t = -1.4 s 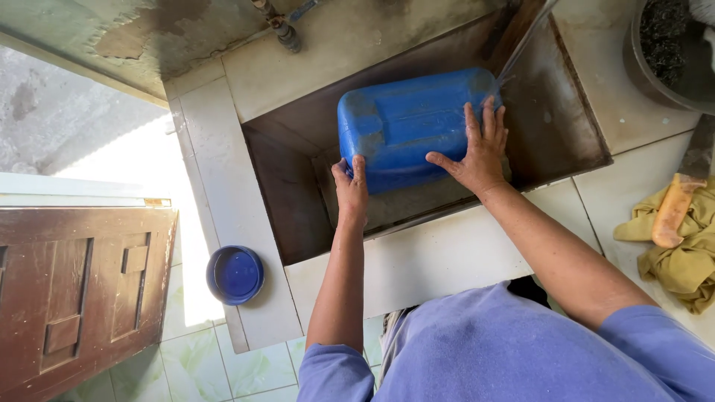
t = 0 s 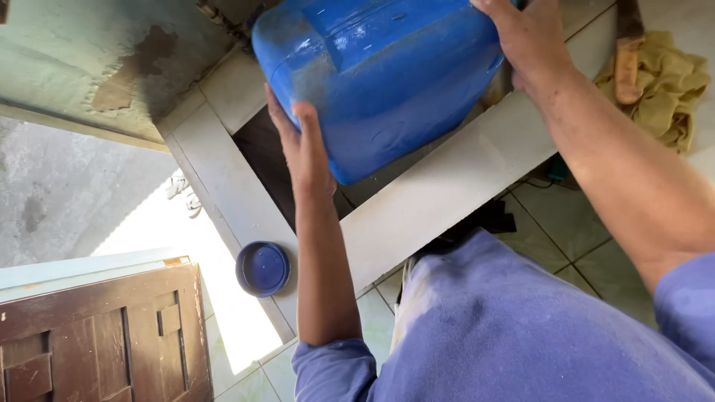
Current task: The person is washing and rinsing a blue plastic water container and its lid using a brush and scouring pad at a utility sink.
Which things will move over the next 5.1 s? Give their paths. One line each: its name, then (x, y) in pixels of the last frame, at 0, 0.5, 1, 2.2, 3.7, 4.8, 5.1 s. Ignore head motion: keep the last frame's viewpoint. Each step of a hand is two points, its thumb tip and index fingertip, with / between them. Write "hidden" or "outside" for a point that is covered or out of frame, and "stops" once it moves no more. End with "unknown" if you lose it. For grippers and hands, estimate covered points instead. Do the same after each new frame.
blue plastic water container: (380, 78) (357, 128) (317, 122) (358, 26) outside outside outside
left hand: (287, 110)/(263, 84) (248, 176)/(269, 149) (218, 196)/(245, 156) (280, 106)/(285, 85) (585, 270)/(626, 120) outside outside
right hand: outside (484, 49)/(461, 43) (497, 49)/(466, 32) outside outside outside outside

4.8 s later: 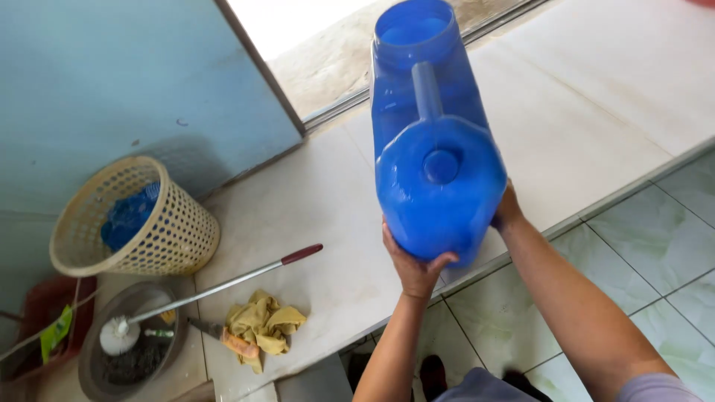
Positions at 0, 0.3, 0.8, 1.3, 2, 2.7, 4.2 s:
blue plastic water container: (433, 145) (446, 125) (469, 145) hidden hidden hidden hidden
dark blue round lid: outside outside outside outside outside outside (307, 352)
steel wool scouring pad: (132, 364) (132, 364) (132, 364) (132, 364) (132, 364) (132, 364) (163, 314)
left hand: (457, 260)/(383, 226) (475, 213)/(398, 194) (446, 276)/(415, 273) outside outside outside (318, 354)/(313, 352)
right hand: (468, 168)/(460, 157) (502, 153)/(480, 155) (448, 276)/(432, 272) outside outside (225, 325)/(216, 315) (221, 315)/(211, 315)

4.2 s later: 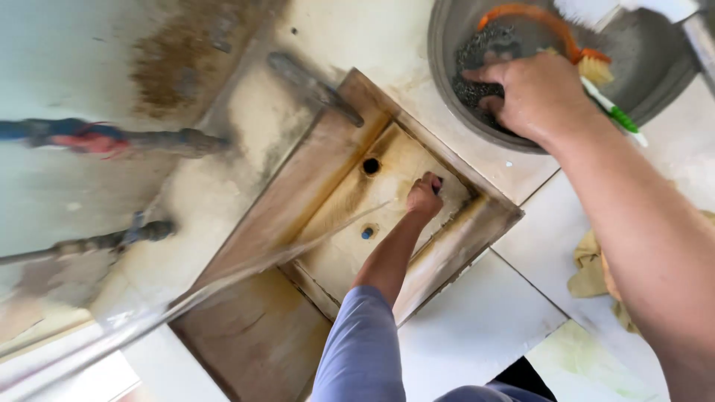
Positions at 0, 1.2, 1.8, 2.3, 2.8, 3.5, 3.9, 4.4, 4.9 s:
dark blue round lid: (437, 184) (360, 212) (362, 212) (369, 210) (364, 207) (370, 216) (374, 220) (378, 222) (365, 227)
orange scrub brush: (550, 25) (550, 25) (550, 25) (480, 14) (554, 53) (513, 70) (518, 75) (388, 204) (369, 219)
steel wool scouring pad: (483, 67) (380, 145) (452, 105) stops
green and white toothbrush: (609, 107) (609, 107) (574, 112) (544, 117) (473, 121) stops
left hand: (439, 196)/(437, 185) (348, 186)/(362, 179) (320, 181)/(337, 176) (374, 199)/(366, 184) (349, 192)/(354, 183) (369, 206)/(364, 191) (342, 204)/(371, 185) (347, 208)/(374, 190) (393, 224)/(377, 199)
right hand: (477, 109)/(465, 77) (386, 93)/(389, 60) (479, 51)/(477, 49) (513, 27)/(508, 2) (576, 39)/(542, 48) (552, 55)/(539, 49) (523, 103)/(520, 87) (400, 210)/(393, 205) (385, 227)/(379, 221)

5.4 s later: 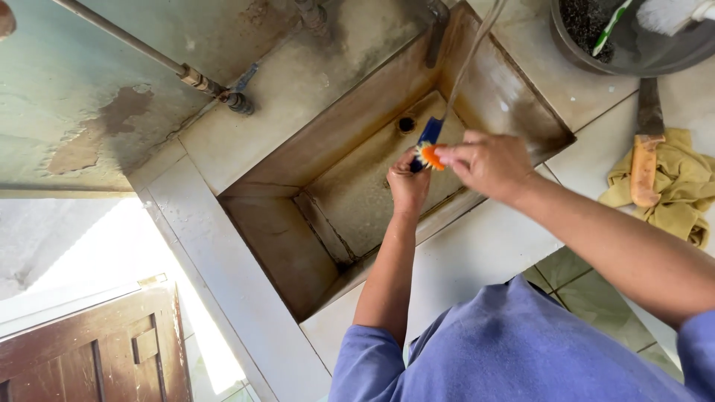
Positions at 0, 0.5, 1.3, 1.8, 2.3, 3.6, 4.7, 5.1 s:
dark blue round lid: (427, 142) (427, 152) (436, 135) (437, 152) (432, 143) (427, 125) (424, 128) (427, 141)
orange scrub brush: (433, 156) (438, 141) (456, 95) (430, 127) (466, 112) (445, 153) (428, 149) (422, 145)
left hand: (430, 160)/(429, 148) (435, 155)/(427, 154) (420, 140)/(418, 120) (444, 151)/(430, 140) (419, 145)/(411, 139) (400, 119)/(413, 119) (399, 124)/(433, 121) (384, 143)/(438, 128)
right hand: (450, 164)/(444, 160) (451, 148)/(444, 137) (459, 107)/(462, 95) (445, 130)/(444, 124) (469, 116)/(469, 108) (457, 165)/(451, 152) (446, 158)/(437, 145) (436, 153)/(430, 144)

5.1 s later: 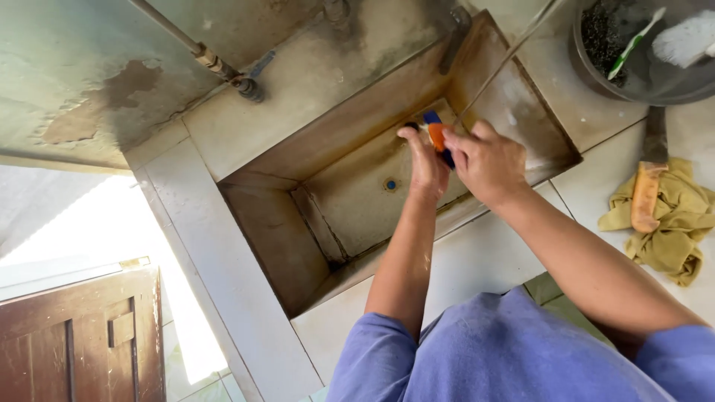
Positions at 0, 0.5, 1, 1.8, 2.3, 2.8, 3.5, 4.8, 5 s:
dark blue round lid: (439, 136) (464, 145) (458, 133) (457, 137) (489, 131) (592, 121) (509, 126) (454, 129) (463, 134)
orange scrub brush: (438, 136) (457, 101) (479, 129) (519, 101) (507, 125) (645, 133) (576, 109) (473, 143) (451, 145)
left hand: (397, 133)/(450, 126) (433, 138)/(477, 128) (405, 128)/(457, 118) (411, 134)/(441, 125) (469, 113)/(496, 119) (601, 96)/(585, 67) (473, 99)/(514, 96) (428, 107)/(459, 97) (433, 116)/(463, 108)
right hand: (451, 146)/(446, 136) (469, 109)/(468, 106) (493, 135)/(490, 129) (520, 118)/(526, 101) (502, 154)/(507, 145) (608, 115)/(612, 108) (585, 119)/(588, 109) (488, 150)/(492, 147) (460, 156)/(458, 151)

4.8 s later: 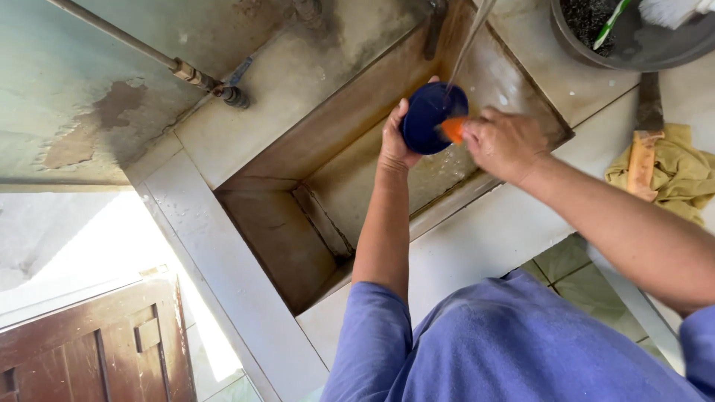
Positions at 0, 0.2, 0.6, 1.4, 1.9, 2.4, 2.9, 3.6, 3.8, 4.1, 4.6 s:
dark blue round lid: (433, 117) (445, 121) (434, 120) (435, 127) (438, 127) (449, 108) (458, 109) (454, 115) (458, 124) (464, 93) (487, 110)
orange scrub brush: (454, 130) (432, 134) (458, 116) (462, 116) (459, 115) (427, 126) (443, 105) (442, 109) (464, 142) (536, 62) (600, 55)
left hand: (404, 97)/(436, 83) (411, 105)/(443, 94) (420, 101)/(438, 89) (417, 104)/(438, 99) (404, 115)/(435, 108) (406, 106)/(440, 97) (417, 103)/(451, 92) (421, 101)/(450, 99) (438, 104)/(456, 104) (478, 91)/(460, 70) (443, 84)/(485, 85)
right hand: (470, 135)/(474, 132) (443, 145)/(441, 140) (476, 135)/(476, 135) (481, 134)/(467, 124) (465, 120)/(464, 116) (439, 128)/(436, 123) (453, 114)/(451, 116) (458, 116)/(455, 117) (465, 143)/(464, 139) (549, 70)/(545, 62) (610, 68)/(614, 67)

